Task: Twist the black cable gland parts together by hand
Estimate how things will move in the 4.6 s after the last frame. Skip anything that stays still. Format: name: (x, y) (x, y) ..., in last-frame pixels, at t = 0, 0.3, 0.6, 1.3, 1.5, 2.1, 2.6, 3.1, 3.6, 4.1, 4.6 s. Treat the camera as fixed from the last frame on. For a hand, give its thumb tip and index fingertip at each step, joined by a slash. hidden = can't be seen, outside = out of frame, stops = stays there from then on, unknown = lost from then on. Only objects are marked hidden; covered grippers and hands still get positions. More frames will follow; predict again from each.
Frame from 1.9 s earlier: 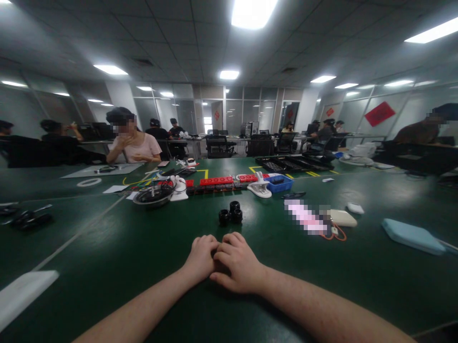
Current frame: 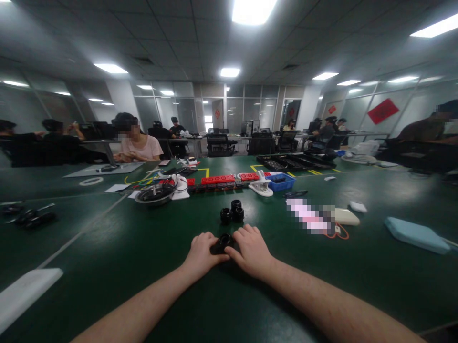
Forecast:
black cable gland cap nut: (226, 241) (228, 244) (229, 244) (229, 247) (229, 247) (229, 246) (230, 247) (229, 249) (227, 255) hidden hidden
right hand: (226, 248)/(236, 245) (222, 254)/(235, 244) (222, 254)/(234, 244) (225, 254)/(227, 243) (225, 254)/(228, 242) (225, 254)/(227, 243) (225, 254)/(228, 244) (220, 259)/(225, 245) (216, 269)/(222, 253) (213, 283)/(221, 268) (219, 267)/(228, 266)

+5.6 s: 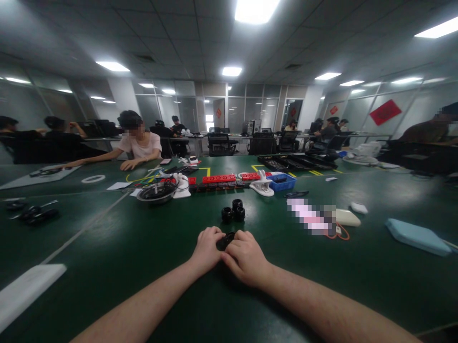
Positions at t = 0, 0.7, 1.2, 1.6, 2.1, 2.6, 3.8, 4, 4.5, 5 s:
black cable gland cap nut: (230, 237) (230, 237) (230, 239) (231, 244) (231, 247) (231, 247) (232, 243) stops
left hand: (223, 246)/(227, 242) (233, 250)/(225, 244) (231, 253)/(224, 245) (230, 255)/(227, 249) (228, 257)/(227, 251) (230, 256)/(228, 250) (237, 258)/(231, 252) (235, 259)/(230, 252) (227, 254)/(228, 253) (225, 253)/(226, 247)
right hand: (223, 254)/(230, 260) (231, 242)/(238, 249) (228, 243)/(239, 243) (222, 254)/(234, 243) (229, 253)/(229, 244) (228, 253)/(230, 243) (229, 245)/(232, 244) (227, 244)/(230, 246) (221, 262)/(224, 258) (226, 256)/(231, 263)

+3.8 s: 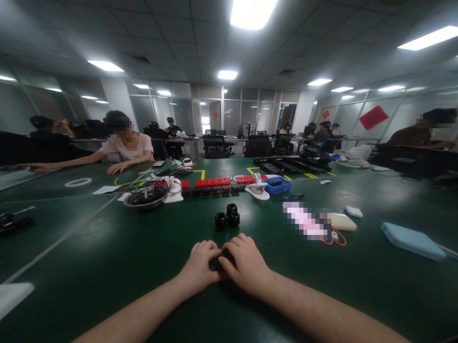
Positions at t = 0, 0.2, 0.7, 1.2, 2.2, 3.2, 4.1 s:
left hand: (230, 271)/(224, 263) (229, 272)/(223, 264) (219, 266)/(221, 265) (218, 265)/(219, 258) (226, 266)/(219, 259) stops
right hand: (222, 257)/(225, 255) (219, 256)/(222, 258) (212, 277)/(216, 272) (218, 271)/(223, 278) (216, 265)/(231, 254) (221, 259)/(225, 249) (220, 259)/(223, 249)

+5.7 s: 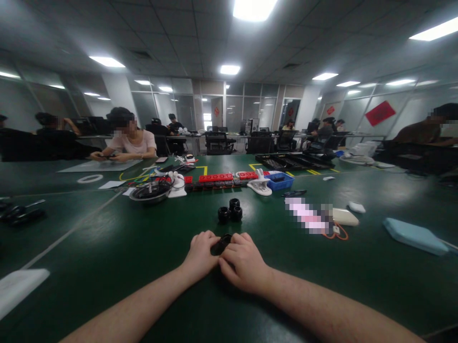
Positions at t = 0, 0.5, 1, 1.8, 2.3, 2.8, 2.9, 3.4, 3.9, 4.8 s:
black cable gland cap nut: (225, 241) (225, 240) (225, 241) (230, 247) (230, 248) (231, 249) (231, 249) (231, 249) (230, 251) (227, 256)
left hand: (220, 252)/(222, 249) (226, 252)/(222, 247) (229, 254)/(222, 246) (230, 260)/(225, 253) (232, 262)/(226, 256) (231, 263)/(225, 255) (231, 263)/(225, 255) (232, 263)/(225, 255) (233, 263)/(226, 255) (228, 262)/(225, 256)
right hand: (221, 260)/(227, 266) (229, 248)/(234, 256) (228, 242)/(236, 247) (218, 262)/(232, 246) (224, 258)/(229, 245) (226, 258)/(228, 247) (226, 258)/(227, 247) (226, 258)/(227, 247) (221, 264)/(227, 248) (215, 272)/(222, 253)

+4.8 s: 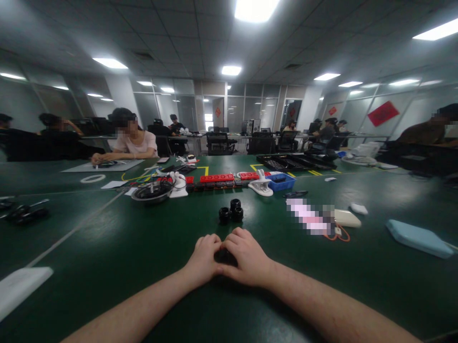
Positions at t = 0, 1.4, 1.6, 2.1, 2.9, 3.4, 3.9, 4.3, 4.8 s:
black cable gland cap nut: (228, 256) (226, 241) (226, 241) (227, 242) (230, 247) (230, 249) stops
left hand: (229, 263)/(225, 256) (224, 254)/(223, 247) (228, 253)/(222, 248) (229, 257)/(223, 248) (227, 257)/(224, 252) (229, 260)/(226, 258) (228, 262)/(225, 257) stops
right hand: (215, 272)/(223, 254) (226, 255)/(231, 263) (228, 249)/(234, 257) (229, 243)/(238, 249) (217, 260)/(235, 246) (221, 254)/(233, 247) (222, 259)/(228, 248) (224, 260)/(227, 246) (228, 263)/(228, 247)

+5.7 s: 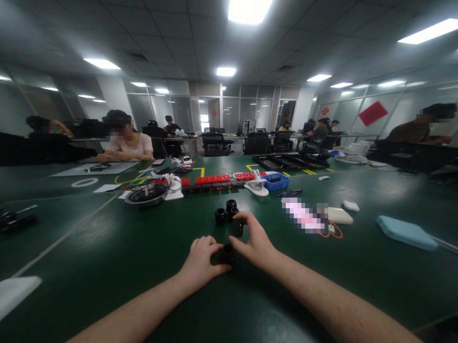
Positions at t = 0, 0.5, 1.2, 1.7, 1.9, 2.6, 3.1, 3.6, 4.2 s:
black cable gland body: (223, 255) (222, 254) (221, 253) (222, 253) (222, 253) (222, 259) (221, 258) (222, 266) (234, 276)
black cable gland cap nut: (238, 229) (242, 223) (243, 245) (244, 245) (244, 245) hidden hidden hidden (243, 247)
left hand: (231, 266)/(225, 252) (230, 265)/(225, 250) (229, 264)/(224, 250) (230, 264)/(224, 249) (230, 265)/(224, 249) (231, 280)/(223, 238) (230, 279)/(222, 238) (227, 288)/(223, 238) (225, 299)/(222, 239)
right hand: (234, 237)/(235, 218) (240, 228)/(242, 215) (246, 252)/(238, 234) (244, 253)/(238, 238) (244, 254)/(237, 237) (219, 264)/(221, 253) (219, 264)/(222, 253) (219, 274)/(223, 263) (233, 291)/(230, 273)

